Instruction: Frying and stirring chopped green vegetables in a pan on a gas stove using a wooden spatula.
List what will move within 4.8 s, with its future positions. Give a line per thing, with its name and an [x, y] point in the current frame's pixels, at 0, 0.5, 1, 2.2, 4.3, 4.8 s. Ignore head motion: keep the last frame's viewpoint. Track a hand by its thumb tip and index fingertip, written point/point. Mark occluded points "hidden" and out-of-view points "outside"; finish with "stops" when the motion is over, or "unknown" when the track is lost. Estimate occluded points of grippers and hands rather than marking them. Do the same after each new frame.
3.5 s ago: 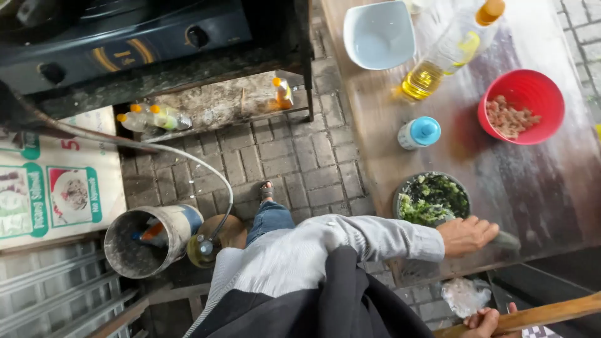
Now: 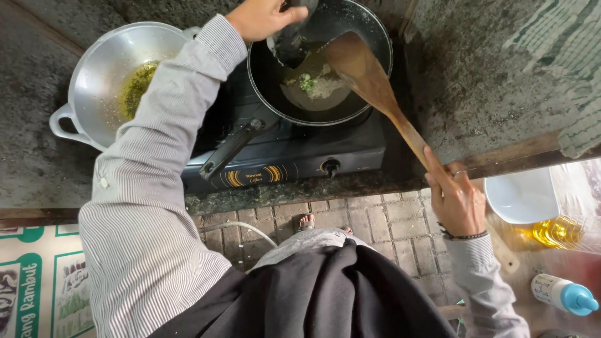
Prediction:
long wooden spatula: [394, 115] [372, 137] [379, 137] [396, 118] [357, 127] [370, 129]
grey stone pestle: [289, 36] hidden hidden [279, 23] [285, 21] [270, 16]
right hand: [432, 174]/[428, 150] [403, 193]/[398, 172] [406, 186]/[400, 166] [422, 179]/[420, 152] [388, 178]/[382, 150] [405, 178]/[401, 160]

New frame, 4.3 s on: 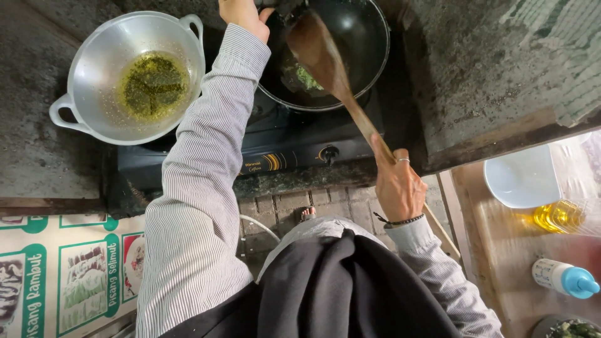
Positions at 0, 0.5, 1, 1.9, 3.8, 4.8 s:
long wooden spatula: [355, 111] [368, 113] [367, 103] [380, 108] [385, 94] [406, 97]
grey stone pestle: [282, 7] [267, 2] [263, 4] [251, 4] hidden [251, 22]
left hand: outside outside outside [213, 2]/[225, 9] unknown
right hand: [388, 162]/[380, 134] [404, 161]/[400, 143] [412, 154]/[398, 135] [408, 159]/[408, 136] [403, 168]/[403, 149] [428, 158]/[435, 133]

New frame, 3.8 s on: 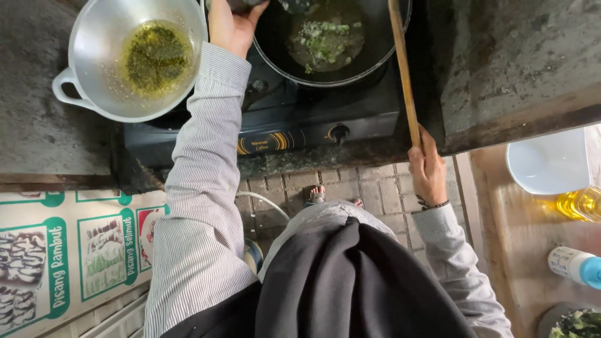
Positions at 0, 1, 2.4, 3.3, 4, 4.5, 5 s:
long wooden spatula: [403, 66] [426, 68] [381, 77] [395, 96] [504, 287] outside outside
grey stone pestle: hidden outside outside outside [432, 191] [540, 174] [563, 167]
right hand: [417, 147]/[419, 127] [446, 137]/[455, 110] [410, 139]/[415, 109] [411, 158]/[421, 131] [458, 324]/[481, 321] outside outside

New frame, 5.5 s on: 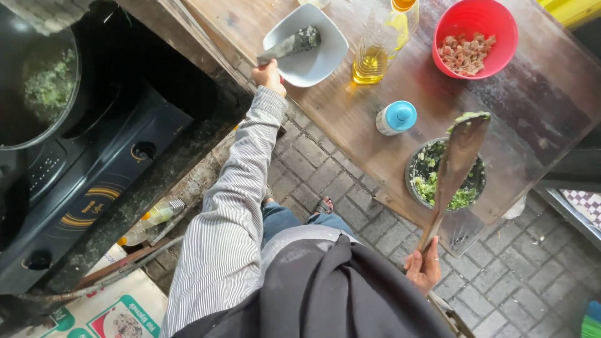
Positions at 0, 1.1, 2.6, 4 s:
long wooden spatula: [441, 202] [514, 169] [172, 56] [82, 79]
dark stone mortar for chopped greens: [446, 175] [441, 171] [15, 186] outside
left hand: [272, 59]/[262, 63] [400, 153]/[397, 155] outside outside
right hand: [419, 251]/[437, 239] [481, 193]/[484, 192] [173, 123]/[177, 120] [131, 118]/[117, 90]

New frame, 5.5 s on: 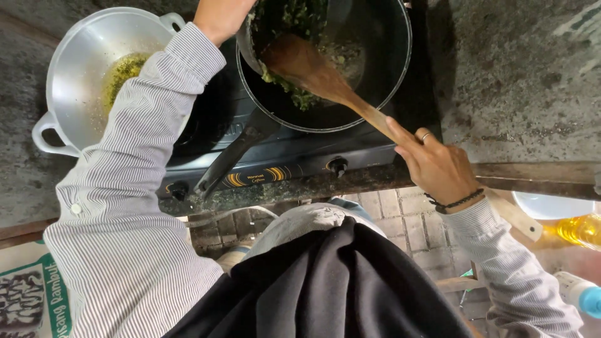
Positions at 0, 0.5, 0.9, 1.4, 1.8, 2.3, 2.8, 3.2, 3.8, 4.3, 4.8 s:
long wooden spatula: [362, 107] [390, 99] [370, 107] [370, 107] [384, 112] [375, 117] [370, 126] [358, 128] [363, 117] [353, 131] [345, 132]
dark stone mortar for chopped greens: hidden hidden hidden [275, 48] [279, 52] [282, 49] [279, 36] [278, 40] [280, 43] [281, 42] [277, 38]
right hand: [400, 148]/[390, 125] [420, 148]/[418, 117] [401, 150]/[397, 123] [424, 139]/[395, 121] [417, 152]/[411, 128] [405, 165]/[402, 138] [400, 172]/[396, 146] [392, 174]/[388, 146] [397, 172]/[392, 140] [391, 180]/[386, 149] [385, 180]/[378, 150]

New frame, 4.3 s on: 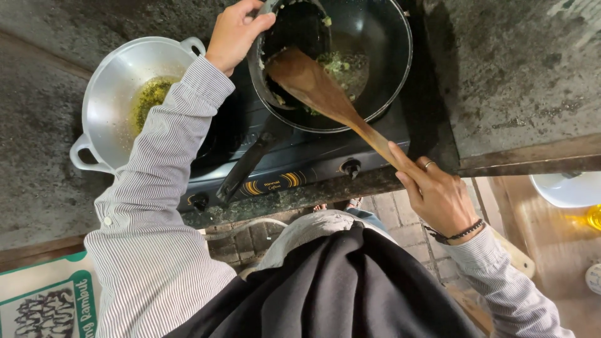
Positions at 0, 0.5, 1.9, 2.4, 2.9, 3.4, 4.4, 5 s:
long wooden spatula: [362, 129] [355, 130] [397, 135] [400, 137] [388, 138] [399, 122] [411, 109] [399, 122]
dark stone mortar for chopped greens: [289, 54] [286, 51] [300, 48] [297, 46] [298, 52] [303, 50] [295, 64] [292, 64]
left hand: [272, 18]/[271, 18] [264, 18]/[265, 5] [280, 15]/outside [277, 6]/outside [285, 10]/[263, 14] [291, 9]/[266, 11] [286, 26]/[289, 20] [280, 29]/[281, 22]
right hand: [403, 173]/[395, 143] [397, 173]/[387, 144] [438, 178]/[427, 146] [434, 175]/[424, 145] [424, 174]/[413, 146] [435, 165]/[428, 136] [471, 142]/[441, 123] [447, 151]/[428, 132]

